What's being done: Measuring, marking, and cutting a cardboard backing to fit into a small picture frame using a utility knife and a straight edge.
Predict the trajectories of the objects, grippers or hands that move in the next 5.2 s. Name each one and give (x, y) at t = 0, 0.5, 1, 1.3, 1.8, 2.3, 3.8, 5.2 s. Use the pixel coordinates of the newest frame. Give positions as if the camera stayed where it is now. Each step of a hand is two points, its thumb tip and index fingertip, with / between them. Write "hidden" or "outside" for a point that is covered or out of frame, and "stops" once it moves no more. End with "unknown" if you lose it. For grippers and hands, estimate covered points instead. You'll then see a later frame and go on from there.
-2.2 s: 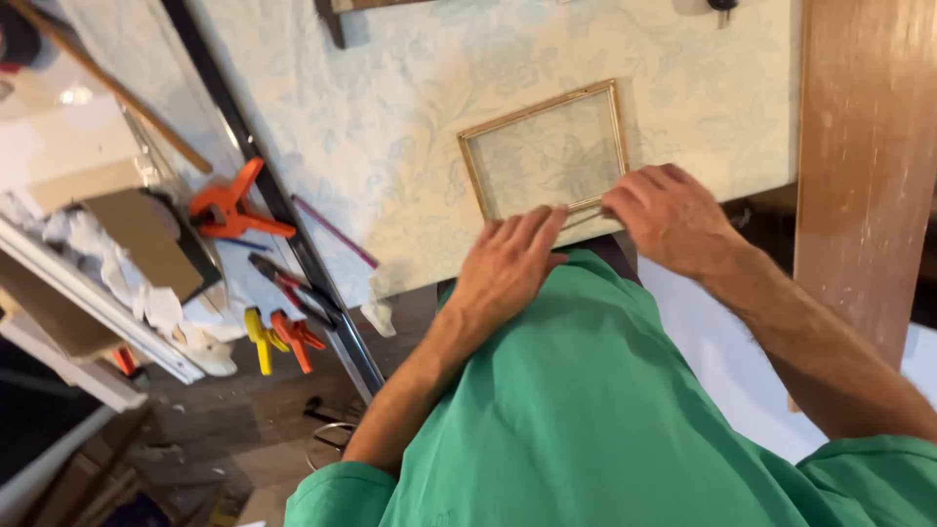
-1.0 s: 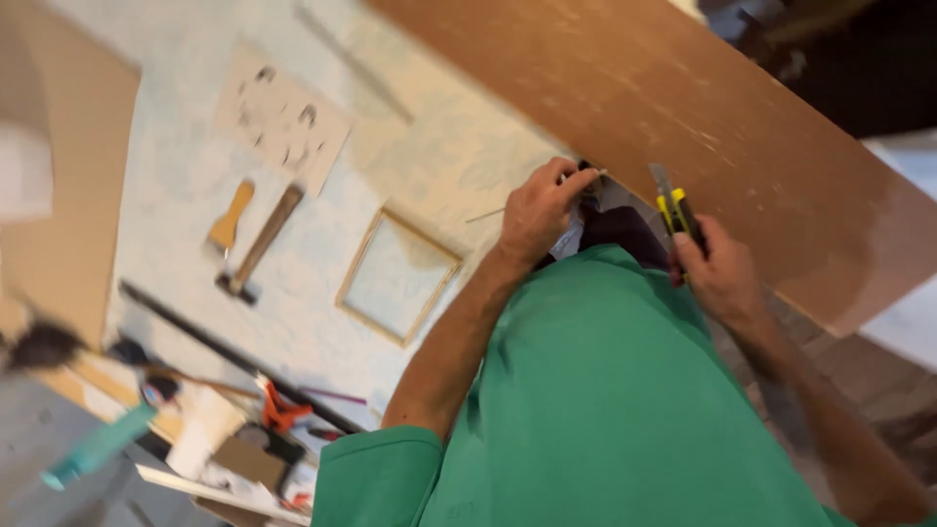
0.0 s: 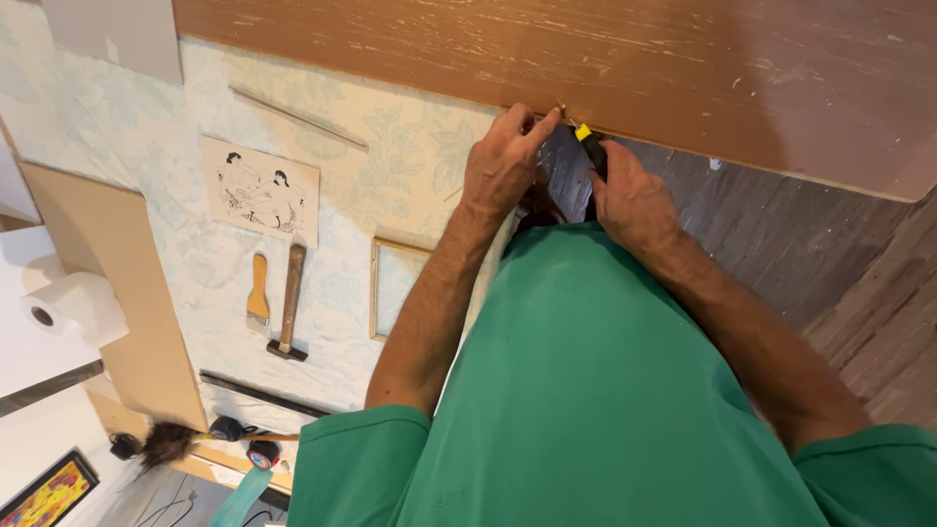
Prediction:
yellow and black utility knife: (594, 151) (593, 151) (593, 149) (587, 155) (580, 153) (580, 158) (600, 129) (564, 103)
thin wooden strip: (505, 155) (507, 150) (506, 145) (498, 147) (498, 146) (497, 147) (463, 203) (447, 325)
left hand: (531, 135)/(554, 113) (534, 128)/(557, 111) (536, 124)/(558, 112) (532, 122)/(552, 116) (521, 115)/(547, 106) (524, 116)/(546, 108) (502, 162)/(498, 149) (450, 389)/(438, 385)
right hand: (593, 170)/(604, 142) (595, 172)/(605, 139) (594, 169)/(607, 154) (584, 176)/(599, 163) (578, 177)/(591, 152) (574, 176)/(591, 159) (596, 158)/(622, 141) (445, 281)/(444, 278)

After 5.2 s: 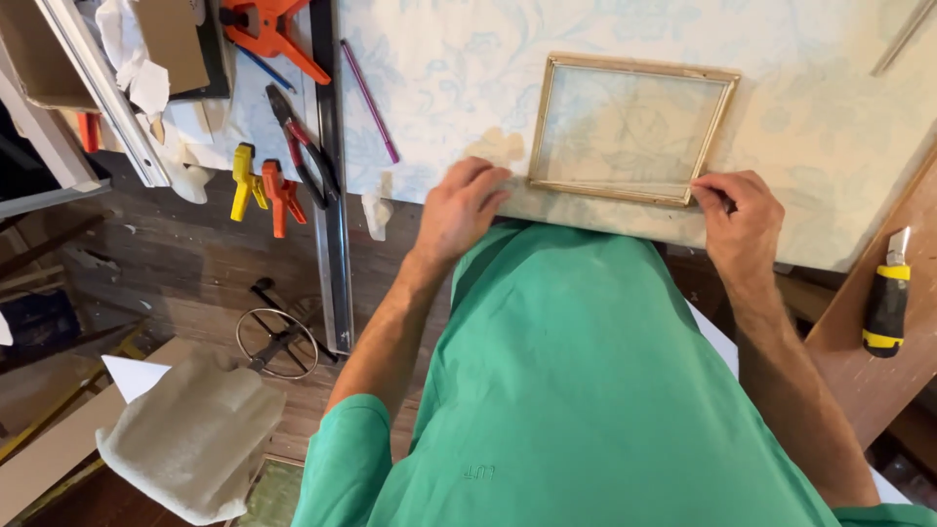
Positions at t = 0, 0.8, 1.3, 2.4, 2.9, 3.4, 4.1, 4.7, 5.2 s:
small gold picture frame: (631, 130) (631, 130) (631, 130) (668, 112) (687, 125) (705, 115) stops
left hand: (505, 193)/(507, 174) (524, 180)/(535, 182) (533, 176)/(535, 178) (591, 133)/(602, 91) (597, 139)/(608, 96) (591, 130)/(600, 100) (595, 128)/(608, 113) (672, 143)/(685, 156) (690, 165)/(693, 165)
right hand: (693, 184)/(697, 183) (677, 197)/(684, 194) (711, 154)/(722, 159) (804, 136)/(809, 133) unknown

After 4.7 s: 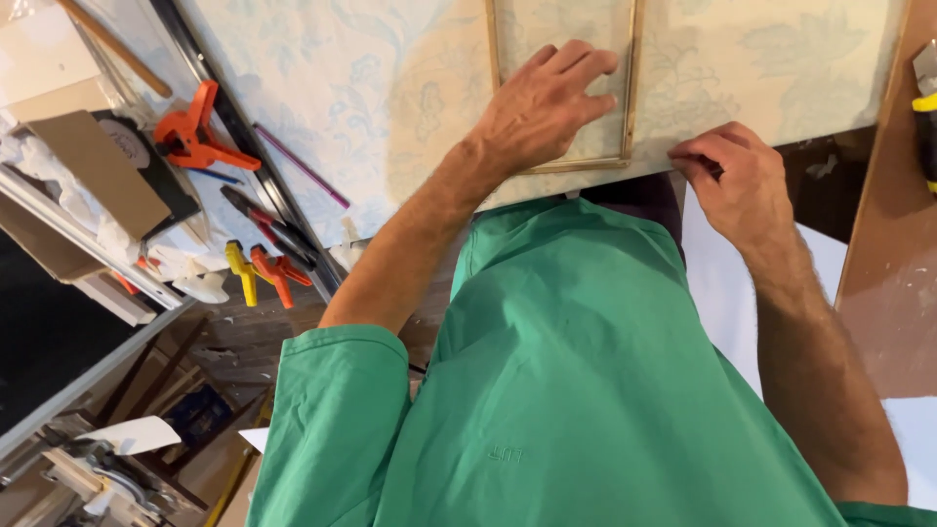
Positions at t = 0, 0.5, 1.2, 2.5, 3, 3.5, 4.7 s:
yellow and black utility knife: (928, 129) (928, 129) (928, 129) (928, 129) (893, 161) (868, 185) (620, 198)
left hand: (583, 94)/(603, 100) (615, 105)/(619, 104) (600, 95)/(619, 87) (598, 157)/(611, 162) (588, 158)/(609, 159) stops
right hand: (680, 157)/(673, 153) (677, 160)/(672, 158) (678, 160)/(672, 155) (714, 144)/(717, 143) unknown

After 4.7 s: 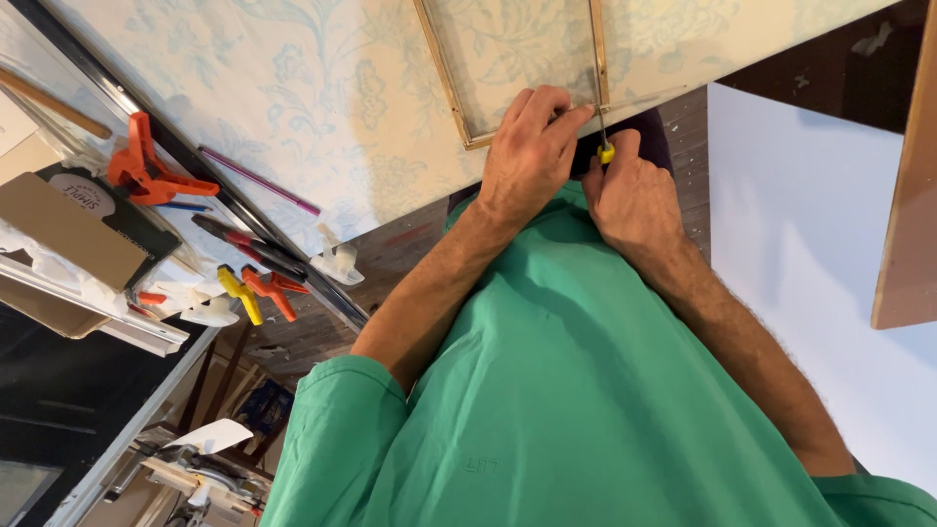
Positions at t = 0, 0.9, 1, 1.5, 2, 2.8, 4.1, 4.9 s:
yellow and black utility knife: (606, 157) (606, 154) (607, 156) (633, 159) outside outside outside outside
thin wooden strip: (589, 114) (587, 110) (589, 112) (608, 122) outside outside outside outside
left hand: (566, 115)/(584, 108) (566, 112)/(586, 104) (565, 114)/(586, 107) (604, 109)/(590, 125) outside outside outside outside
right hand: (598, 163)/(612, 155) (598, 160)/(616, 156) (596, 157)/(615, 158) (616, 165)/(637, 154) (898, 110)/(899, 106) (876, 41)/(907, 31) outside (845, 72)/(918, 25)

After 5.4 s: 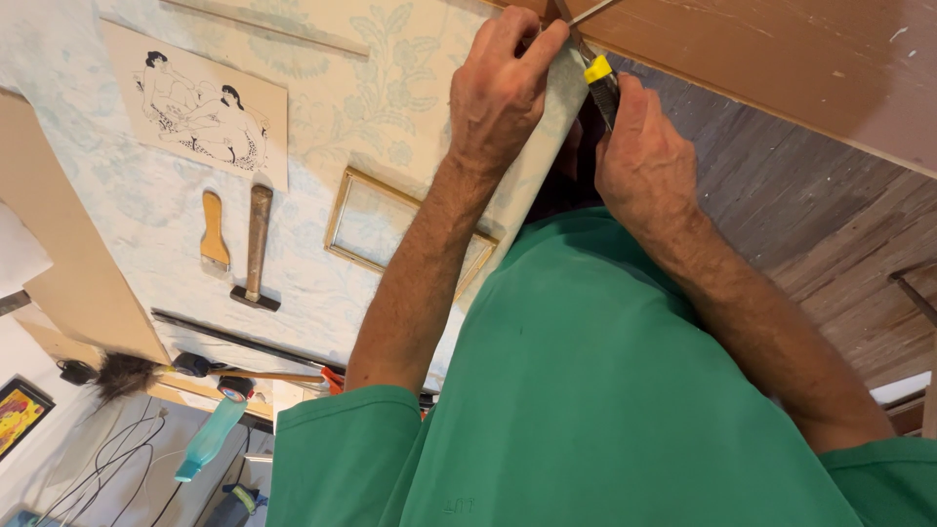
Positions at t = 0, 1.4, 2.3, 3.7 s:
yellow and black utility knife: (603, 88) (601, 93) (612, 122) (544, 206)
thin wooden strip: (562, 28) (551, 45) (542, 58) (448, 296)
left hand: (535, 40)/(557, 30) (559, 34)/(551, 37) (555, 46)/(553, 54) (428, 317)/(409, 315)
right hand: (616, 132)/(625, 79) (599, 118)/(621, 109) (608, 140)/(632, 133) (466, 254)/(472, 245)

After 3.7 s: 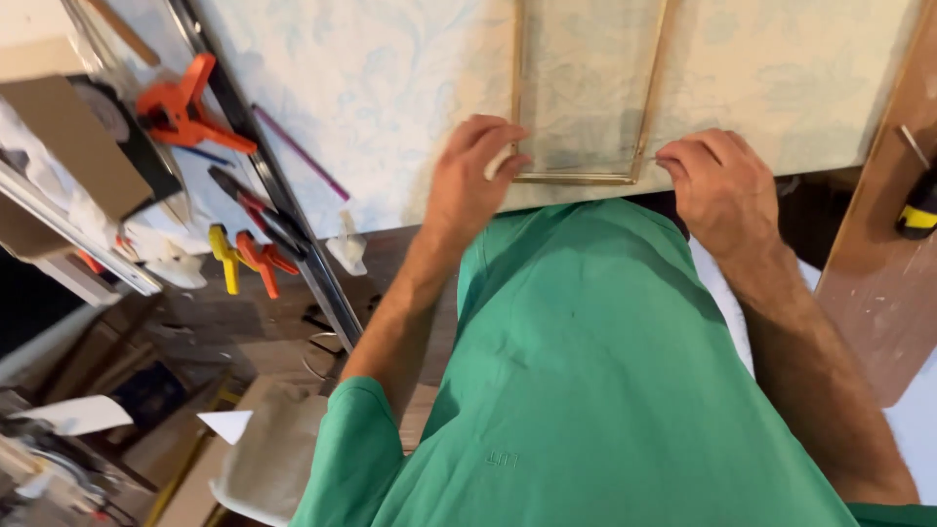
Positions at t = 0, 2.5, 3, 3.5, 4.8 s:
small gold picture frame: (586, 79) (577, 85) (584, 101) stops
left hand: (530, 158)/(526, 134) (557, 217)/(549, 181) (493, 145)/(482, 122) (511, 143)/(518, 128) (554, 160)/(557, 155)
right hand: (662, 153)/(666, 152) (612, 2)/(638, 3) unknown

